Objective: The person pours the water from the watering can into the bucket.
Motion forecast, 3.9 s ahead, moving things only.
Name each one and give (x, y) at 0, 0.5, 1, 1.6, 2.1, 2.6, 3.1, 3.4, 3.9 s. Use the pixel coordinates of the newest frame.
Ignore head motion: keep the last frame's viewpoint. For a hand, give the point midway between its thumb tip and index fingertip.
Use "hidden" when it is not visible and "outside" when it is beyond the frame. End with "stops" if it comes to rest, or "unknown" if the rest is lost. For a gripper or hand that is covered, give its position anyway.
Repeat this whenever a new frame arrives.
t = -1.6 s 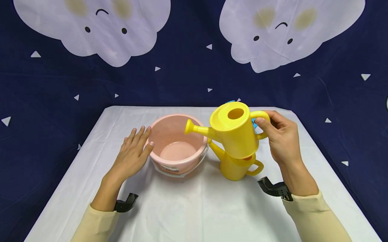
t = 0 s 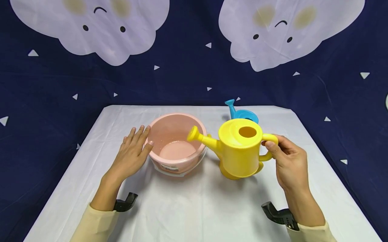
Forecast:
light yellow watering can: (239, 149) (240, 153) (240, 160) (237, 169) (235, 178) (234, 180) (235, 181) (233, 183) (232, 184)
right hand: (267, 139) (266, 147) (267, 159) (263, 172) (260, 179) (258, 182) (258, 184) (256, 185) (254, 185)

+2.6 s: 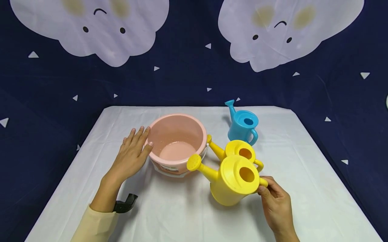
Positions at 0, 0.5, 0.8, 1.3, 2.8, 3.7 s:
light yellow watering can: (234, 180) (235, 182) (234, 183) (232, 185) (230, 187) (228, 187)
right hand: (258, 182) (258, 184) (256, 186) (254, 186) (251, 189) (255, 185)

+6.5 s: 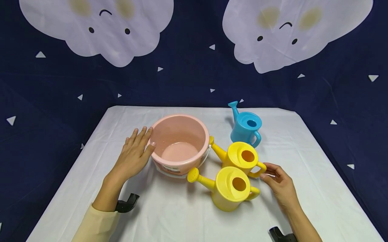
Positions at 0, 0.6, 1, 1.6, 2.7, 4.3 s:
deep yellow watering can: (240, 159) (240, 160) (240, 160) (240, 159) (240, 160) (253, 158)
right hand: (263, 170) (259, 168) (256, 168) (256, 166) (257, 165) (274, 161)

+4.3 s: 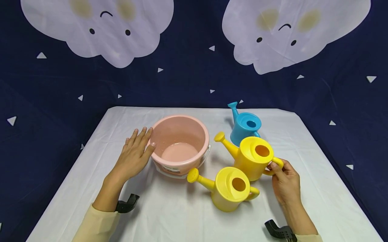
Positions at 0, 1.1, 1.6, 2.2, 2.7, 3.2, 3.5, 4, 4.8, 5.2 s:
deep yellow watering can: (253, 158) (258, 149) (256, 143) (252, 139) (248, 138) (244, 134) (242, 132) (239, 129) (237, 124) (236, 122)
right hand: (273, 161) (279, 151) (278, 145) (274, 138) (271, 134) (267, 129) (265, 127) (261, 122) (257, 114) (254, 111)

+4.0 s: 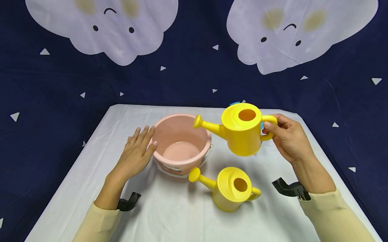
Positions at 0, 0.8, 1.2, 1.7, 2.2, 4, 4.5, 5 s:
deep yellow watering can: (243, 130) (241, 124) (239, 123) (236, 120) (235, 119) (233, 114) stops
right hand: (265, 123) (261, 115) (258, 112) (253, 109) (251, 106) (243, 98) stops

